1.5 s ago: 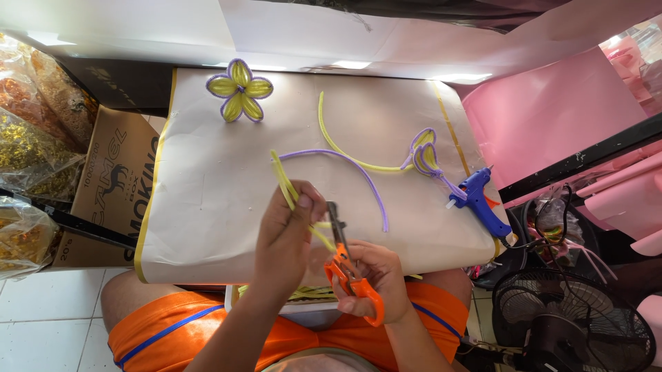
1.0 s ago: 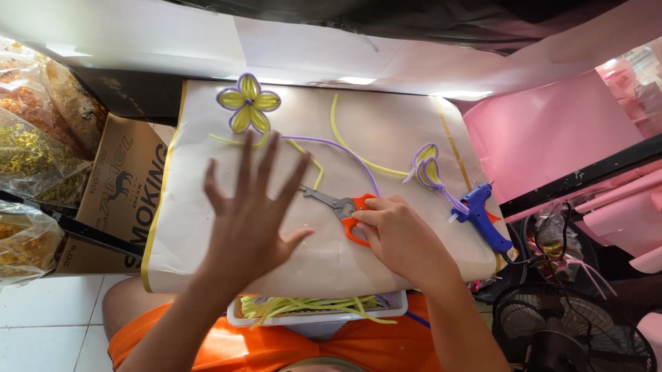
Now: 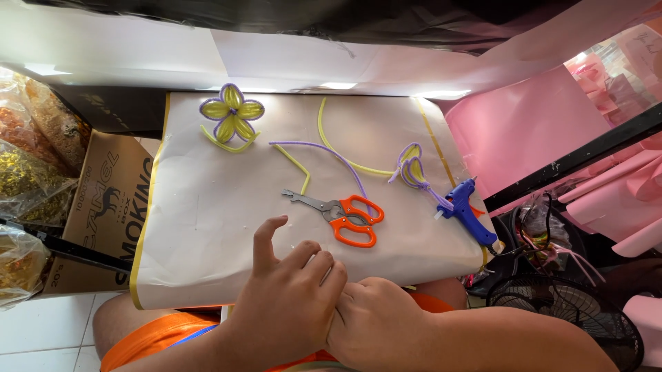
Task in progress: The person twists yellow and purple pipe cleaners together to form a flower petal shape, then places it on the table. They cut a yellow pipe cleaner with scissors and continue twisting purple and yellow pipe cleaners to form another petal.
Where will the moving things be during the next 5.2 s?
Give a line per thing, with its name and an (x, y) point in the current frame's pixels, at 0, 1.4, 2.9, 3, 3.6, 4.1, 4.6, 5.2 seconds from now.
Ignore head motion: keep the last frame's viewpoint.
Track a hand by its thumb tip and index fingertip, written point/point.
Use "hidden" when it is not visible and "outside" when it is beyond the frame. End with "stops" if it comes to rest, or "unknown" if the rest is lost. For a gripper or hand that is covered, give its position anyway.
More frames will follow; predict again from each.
purple pipe cleaner: (336, 154) (336, 154) (337, 153) (339, 156) (331, 136) (281, 142) (334, 184) (340, 166)
curved yellow pipe cleaner piece: (229, 148) (229, 148) (221, 152) (224, 169) (221, 196) stops
left hand: (320, 281)/(326, 281) (361, 335)/(344, 330) (244, 168)/(231, 158) (248, 169)/(238, 165) (310, 160)/(314, 161) (263, 111)/(280, 118) (325, 162)/(329, 185) (336, 161)/(335, 155)
right hand: (335, 306)/(346, 326) (338, 350)/(306, 332) (342, 162)/(344, 160) (341, 162)/(343, 160) (339, 146)/(334, 149) (327, 165)/(318, 153) (333, 139)/(333, 138) (332, 147)/(328, 146)

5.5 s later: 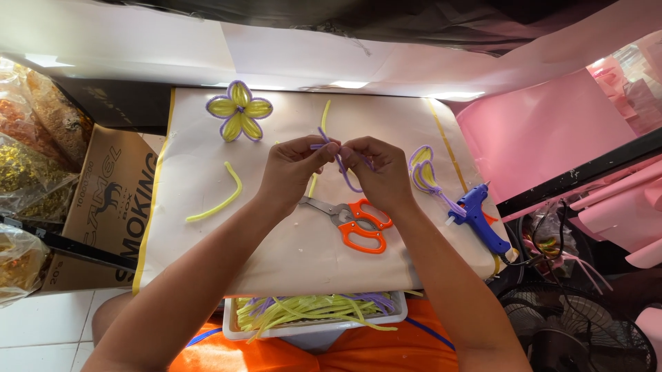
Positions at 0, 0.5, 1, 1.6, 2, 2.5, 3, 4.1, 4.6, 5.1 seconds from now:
purple pipe cleaner: (344, 170) (326, 165) (339, 174) (341, 177) (343, 181) (340, 184) (357, 156) (345, 123) (337, 142) (347, 132)
left hand: (335, 146)/(337, 142) (330, 144)/(334, 141) (342, 155)/(346, 153) (343, 153)/(346, 157) (343, 150)/(349, 156) (343, 151)/(355, 160) (343, 177)/(339, 179) (332, 149)/(334, 159) (335, 153)/(348, 171) (327, 153)/(338, 168)
right hand: (340, 151)/(336, 151) (335, 153)/(329, 159) (338, 151)/(332, 145) (336, 147)/(333, 146) (346, 143)/(340, 143) (345, 141)/(337, 142) (384, 124)/(379, 129) (386, 77)/(378, 76) (351, 112)/(349, 115) (377, 92)/(371, 90)

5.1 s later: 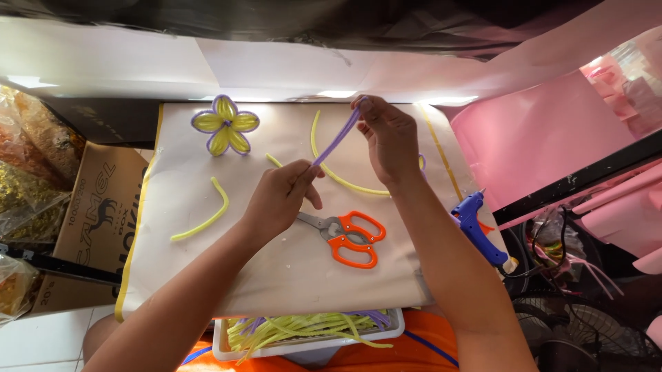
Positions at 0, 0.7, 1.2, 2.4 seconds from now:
orange-handled scissors: (337, 229) (337, 229) (337, 202) (332, 219)
purple pipe cleaner: (333, 144) (256, 121) (261, 127) (218, 116)
short bent yellow pipe cleaner piece: (277, 162) (277, 162) (298, 156) (293, 143)
left hand: (313, 167)/(325, 181) (264, 132)/(273, 136) (266, 132)/(277, 142) (276, 135)/(242, 138)
right hand: (363, 102)/(356, 100) (306, 195)/(294, 197) (319, 164)/(315, 165) (334, 131)/(334, 130)

